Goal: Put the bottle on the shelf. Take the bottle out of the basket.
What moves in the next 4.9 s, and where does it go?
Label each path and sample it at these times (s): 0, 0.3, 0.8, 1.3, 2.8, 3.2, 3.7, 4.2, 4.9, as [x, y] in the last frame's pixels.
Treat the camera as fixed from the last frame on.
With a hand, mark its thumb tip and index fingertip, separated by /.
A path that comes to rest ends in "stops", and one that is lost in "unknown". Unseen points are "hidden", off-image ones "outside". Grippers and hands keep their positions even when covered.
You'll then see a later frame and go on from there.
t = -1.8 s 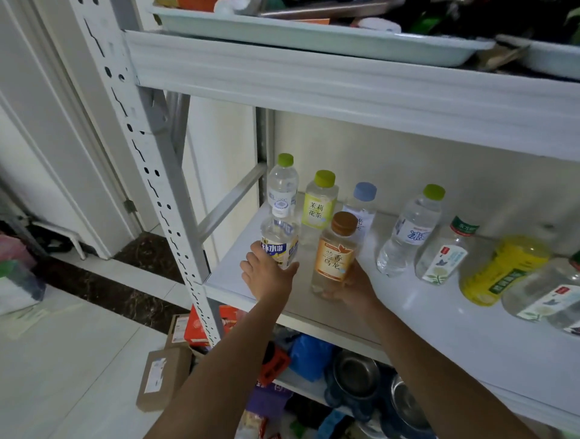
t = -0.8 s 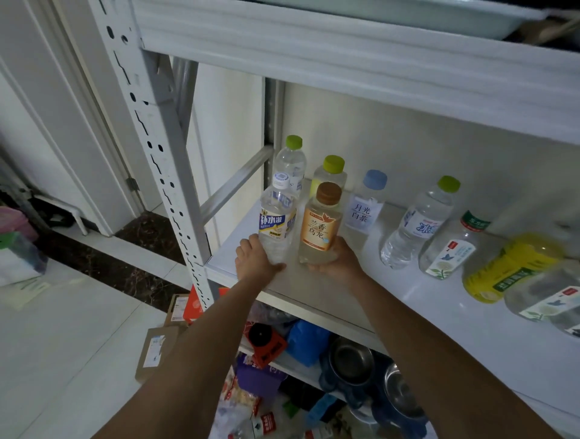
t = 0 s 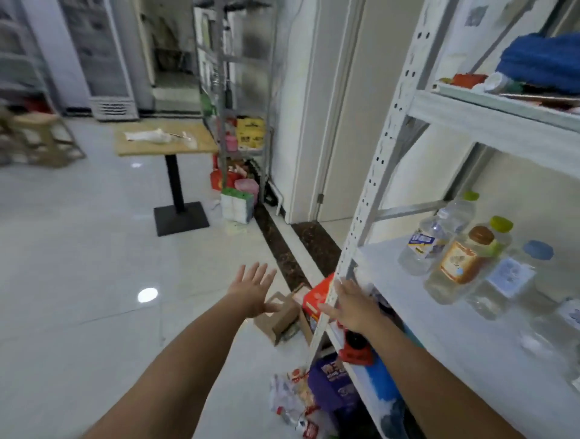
left hand: [282, 303]/[274, 265] [78, 340]/[44, 297] unknown
right hand: [316, 302]/[335, 275] [130, 317]/[147, 274] outside outside outside unknown

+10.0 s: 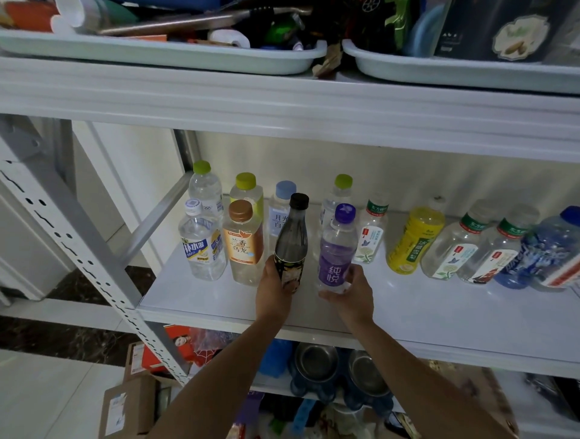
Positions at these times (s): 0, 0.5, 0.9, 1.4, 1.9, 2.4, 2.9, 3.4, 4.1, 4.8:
left hand: [292, 281]/[281, 258] [294, 281]/[279, 260] [296, 308]/[258, 282] outside unknown
right hand: [316, 290]/[340, 268] [315, 289]/[339, 267] [326, 314]/[352, 281] outside/[293, 358] unknown

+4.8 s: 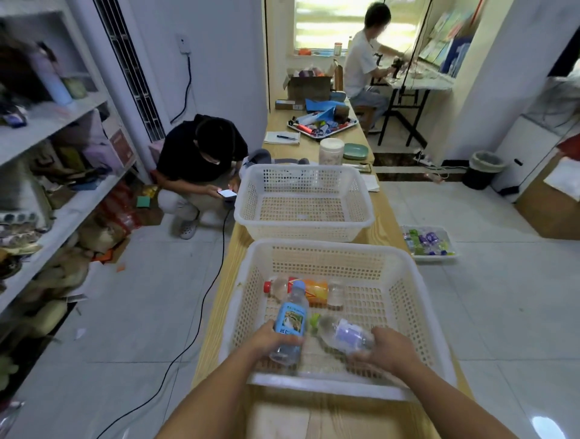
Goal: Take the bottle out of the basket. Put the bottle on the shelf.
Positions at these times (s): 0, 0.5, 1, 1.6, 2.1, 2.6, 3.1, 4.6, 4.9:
small bottle with light blue label and cap: [290, 323] [288, 306] outside hidden hidden hidden hidden hidden hidden
clear water bottle with green cap: [348, 336] [384, 342] outside hidden hidden hidden hidden hidden hidden
left hand: [307, 342]/[295, 331] [299, 346]/[298, 313] outside unknown
right hand: [345, 354]/[369, 345] [380, 319]/[374, 332] outside unknown

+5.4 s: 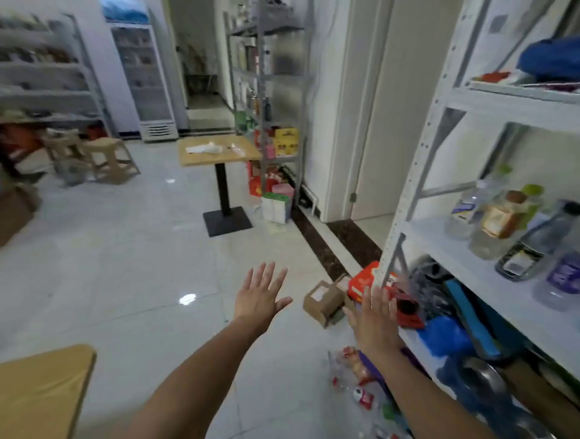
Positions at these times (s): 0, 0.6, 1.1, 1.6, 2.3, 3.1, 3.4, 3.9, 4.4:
iced tea bottle with red and orange label: hidden outside outside outside outside outside outside [224, 290] outside
left hand: [290, 295]/[285, 264] outside outside outside outside outside outside [140, 310]/[129, 265] outside/[543, 349]
right hand: [346, 299]/[369, 304] outside/[39, 372] outside outside outside outside outside [209, 338]/[240, 313] outside

